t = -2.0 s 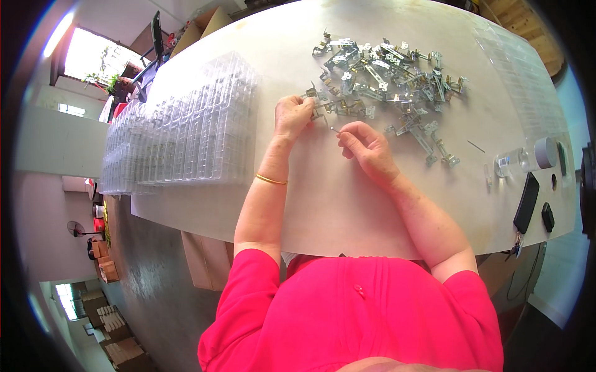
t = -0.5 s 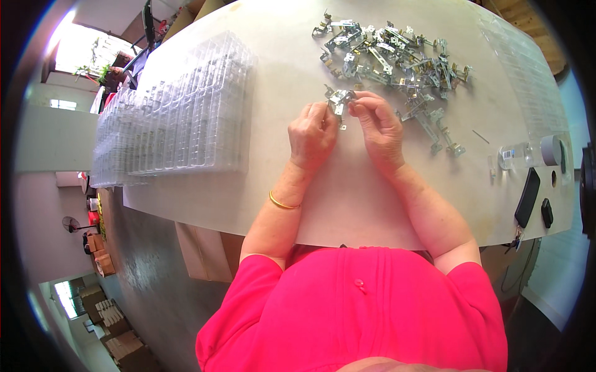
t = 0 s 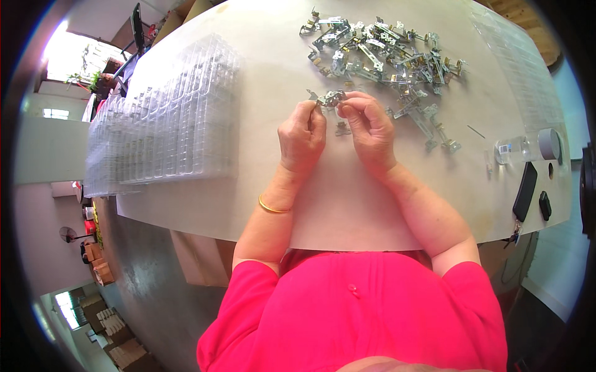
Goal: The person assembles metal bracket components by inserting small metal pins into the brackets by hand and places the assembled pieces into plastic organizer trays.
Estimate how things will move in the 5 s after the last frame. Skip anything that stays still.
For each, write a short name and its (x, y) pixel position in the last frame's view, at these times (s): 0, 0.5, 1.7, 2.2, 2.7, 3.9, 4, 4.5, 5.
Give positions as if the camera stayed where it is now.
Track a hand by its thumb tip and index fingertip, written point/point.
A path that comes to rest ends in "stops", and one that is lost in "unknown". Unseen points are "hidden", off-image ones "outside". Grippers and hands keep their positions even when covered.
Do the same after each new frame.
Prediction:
metal bracket: (323, 100) (324, 105) (322, 132) (319, 131) (313, 133) (315, 122) (315, 122) (322, 126) (326, 124)
metal bracket: (335, 97) (336, 99) (340, 111) (336, 113) (334, 111) (341, 105) (343, 104) stops
small metal pin: hidden hidden hidden (346, 99) (347, 100) hidden hidden hidden (358, 97)
left hand: (317, 111)/(316, 110) (318, 111)/(317, 110) (320, 114)/(328, 118) (314, 115)/(325, 113) (311, 116)/(320, 116) (313, 111)/(317, 117) (313, 111)/(317, 118) (318, 110)/(321, 118) (321, 110)/(329, 110)
right hand: (344, 110)/(344, 105) (346, 113)/(346, 108) (355, 104)/(349, 105) (352, 105)/(347, 106) (354, 105)/(348, 106) (358, 104)/(351, 105) (361, 102)/(354, 104) stops

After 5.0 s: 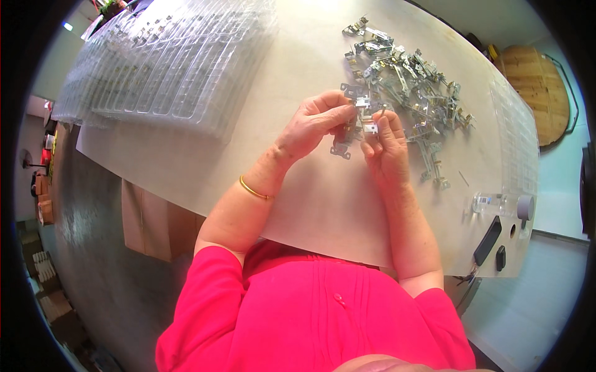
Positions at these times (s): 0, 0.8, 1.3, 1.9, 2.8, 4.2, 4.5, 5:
metal bracket: (346, 123) (332, 139) (325, 141) (350, 142) (372, 161) (357, 123) (352, 122) (353, 118)
metal bracket: (367, 114) (357, 131) (354, 134) (377, 128) (402, 133) (383, 117) (380, 118) (382, 113)
small metal pin: (383, 111) (382, 125) (378, 122) (394, 117) hidden (413, 128) (410, 124) (407, 114)
left hand: (349, 108)/(355, 111) (337, 124)/(344, 129) (329, 130)/(333, 137) (356, 120)/(356, 129) (377, 134)/(376, 146) (349, 118)/(366, 120) (346, 113)/(359, 117) (348, 109)/(362, 113)
right hand: (386, 118)/(380, 115) (390, 132)/(388, 127) (388, 132)/(384, 129) (397, 125)/(390, 123) (404, 124)/(397, 120) (414, 137)/(417, 130) (411, 136)/(414, 129) (408, 128)/(409, 123)

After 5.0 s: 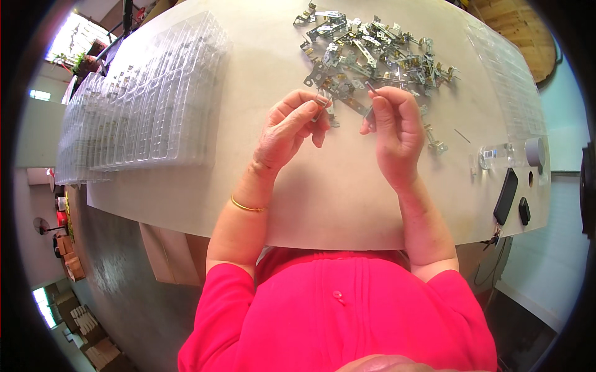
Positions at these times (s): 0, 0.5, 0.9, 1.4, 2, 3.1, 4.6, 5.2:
metal bracket: (319, 109) (317, 108) (314, 107) (312, 106) (320, 99) (341, 104) (347, 116) (344, 116)
metal bracket: (343, 95) (344, 95) (339, 95) (336, 99) (345, 84) (357, 94) (362, 109) (361, 114)
small metal pin: (370, 87) (368, 86) (361, 91) (358, 96) (352, 102) hidden hidden (384, 83)
left hand: (310, 101)/(327, 100) (307, 102)/(323, 105) (303, 104)/(320, 105) (301, 107)/(319, 107) (321, 106)/(319, 95) (330, 115)/(330, 108) (338, 117)/(340, 121) (334, 114)/(339, 119)
right hand: (375, 101)/(374, 95) (378, 98)/(377, 95) (371, 102)/(369, 100) (369, 106)/(368, 103) (357, 109)/(359, 100) (381, 96)/(378, 90) (376, 95)/(374, 99) (385, 93)/(382, 96)

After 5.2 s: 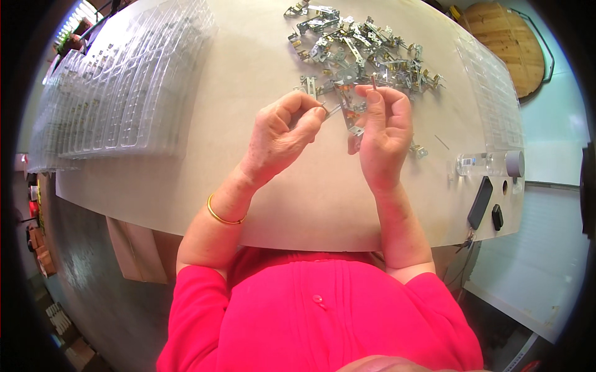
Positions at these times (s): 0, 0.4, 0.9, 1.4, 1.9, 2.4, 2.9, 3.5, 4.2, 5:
metal bracket: (330, 112) (330, 111) (328, 107) (324, 103) (299, 90) (319, 101) (327, 117) (300, 111) (291, 87) (310, 99)
metal bracket: (350, 112) (350, 112) (350, 107) (347, 107) (355, 99) (344, 124) stops
small metal pin: (374, 83) (368, 86) (361, 87) (357, 90) (363, 86) (367, 81) (363, 86) (329, 72) (308, 77) (310, 81)
left hand: (320, 109)/(324, 115) (321, 115)/(318, 116) (322, 114)/(318, 115) (320, 111)/(316, 111) (295, 94)/(295, 96) (314, 108)/(311, 106) (326, 124)/(327, 105) (301, 90)/(312, 99) (290, 87)/(293, 85) (307, 101)/(312, 94)
right hand: (375, 92)/(370, 95) (370, 98)/(368, 95) (362, 101)/(364, 98) (359, 103)/(363, 100) (362, 95)/(366, 94) (362, 93)/(365, 89) (361, 95)/(364, 90) (334, 84)/(336, 81) (323, 83)/(327, 83) (320, 90)/(322, 86)

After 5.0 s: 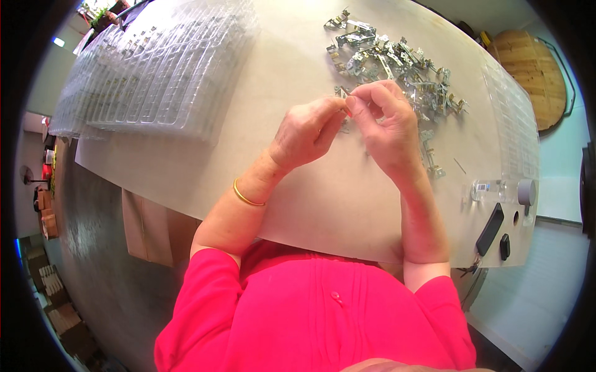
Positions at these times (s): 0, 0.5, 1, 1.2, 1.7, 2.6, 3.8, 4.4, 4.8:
metal bracket: (343, 109) (321, 113) (339, 101) (342, 104) (357, 125) (341, 89) (327, 107) (337, 103) (354, 113)
small metal pin: (345, 92) (347, 87) (351, 95) (363, 100) hidden hidden (343, 100) (357, 88) (366, 80)
left hand: (339, 110)/(345, 105) (323, 94)/(331, 96) (334, 103)/(337, 99) (334, 104)/(339, 101) (349, 127)/(352, 122) (330, 100)/(344, 76) (325, 92)/(338, 108) (339, 109)/(343, 116) (337, 105)/(345, 119)
right hand: (353, 101)/(355, 98) (361, 96)/(361, 100) (363, 104)/(367, 106) (367, 103)/(362, 101) (360, 103)/(358, 114) (383, 80)/(374, 85) (353, 102)/(355, 103) (349, 108)/(353, 105) (367, 89)/(369, 87)

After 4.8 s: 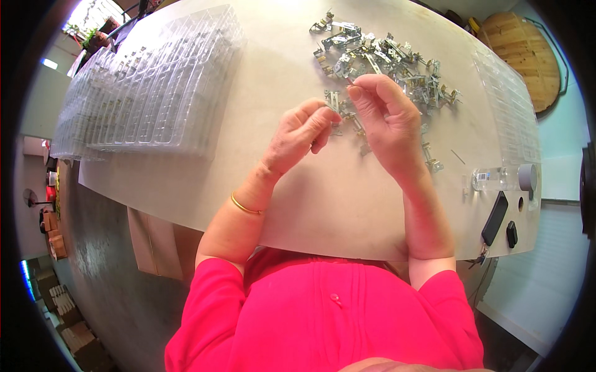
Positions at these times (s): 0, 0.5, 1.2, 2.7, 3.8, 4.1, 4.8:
metal bracket: (343, 115) (313, 111) (340, 115) (327, 100) (332, 101) (353, 102) (356, 100)
small metal pin: (351, 82) (334, 94) hidden (336, 95) (337, 99) (346, 91) (366, 72)
left hand: (327, 109)/(336, 122) (307, 96)/(326, 111) (333, 121)/(338, 121) (326, 112)/(334, 89) (329, 116)/(329, 86) (344, 124)/(353, 105) (346, 119)/(338, 111)
right hand: (353, 91)/(354, 88) (347, 102)/(349, 102) (350, 106)/(342, 107) (352, 103)/(350, 99) (352, 106)/(351, 104) (368, 95)/(361, 91) (373, 86)/(369, 85)

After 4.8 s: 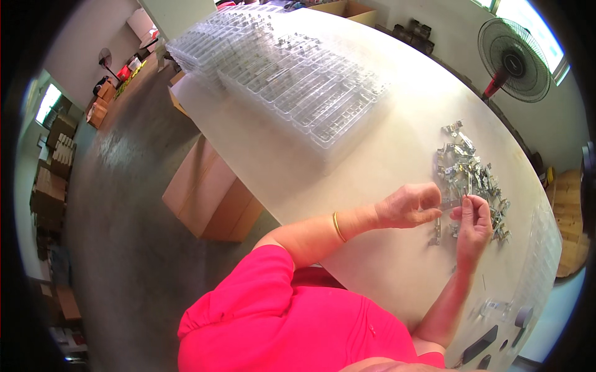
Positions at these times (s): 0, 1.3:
metal bracket: (451, 204) (312, 32)
small metal pin: (468, 189) (366, 221)
left hand: (437, 212)/(435, 204) (310, 37)/(299, 40)
right hand: (467, 201)/(463, 198) (374, 226)/(375, 224)

